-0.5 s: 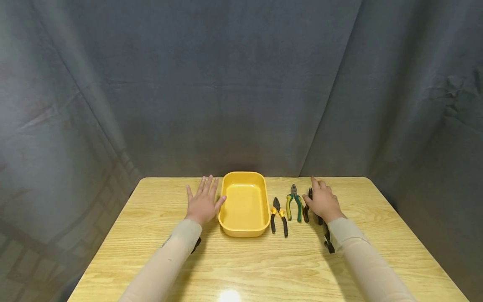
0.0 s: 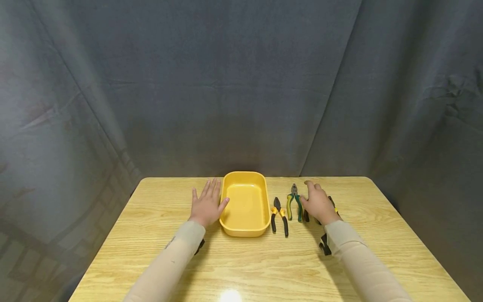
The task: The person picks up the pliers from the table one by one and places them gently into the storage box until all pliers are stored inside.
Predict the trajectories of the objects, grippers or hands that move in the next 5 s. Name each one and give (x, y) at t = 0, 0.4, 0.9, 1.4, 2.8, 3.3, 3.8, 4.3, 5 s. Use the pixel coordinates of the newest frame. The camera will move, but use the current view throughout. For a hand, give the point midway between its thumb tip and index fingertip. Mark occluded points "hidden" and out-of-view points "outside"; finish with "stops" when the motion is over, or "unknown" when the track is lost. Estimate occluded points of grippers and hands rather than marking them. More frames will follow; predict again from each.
right hand: (307, 190) (300, 197) (294, 203) (289, 209) (287, 222) (288, 223) (288, 224) (281, 223) (280, 219)

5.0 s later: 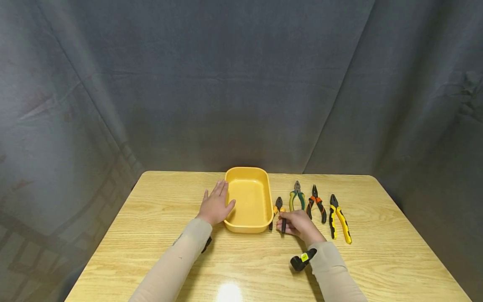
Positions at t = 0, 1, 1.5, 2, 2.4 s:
small pliers with black and orange-yellow handles: (278, 212) (281, 211) (281, 208) (285, 204) (284, 201)
right hand: (282, 217) (284, 217) (286, 214) (290, 209) (289, 206)

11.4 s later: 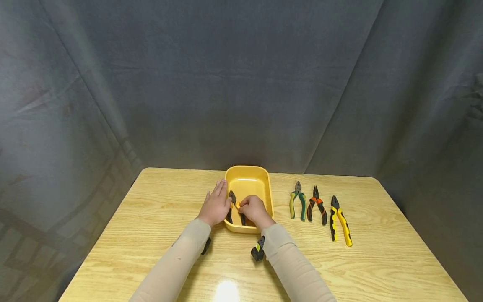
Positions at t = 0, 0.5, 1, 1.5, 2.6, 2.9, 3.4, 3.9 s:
right hand: (241, 210) (241, 210) (243, 206) (244, 201) (246, 198) (246, 201) (256, 203) (260, 205)

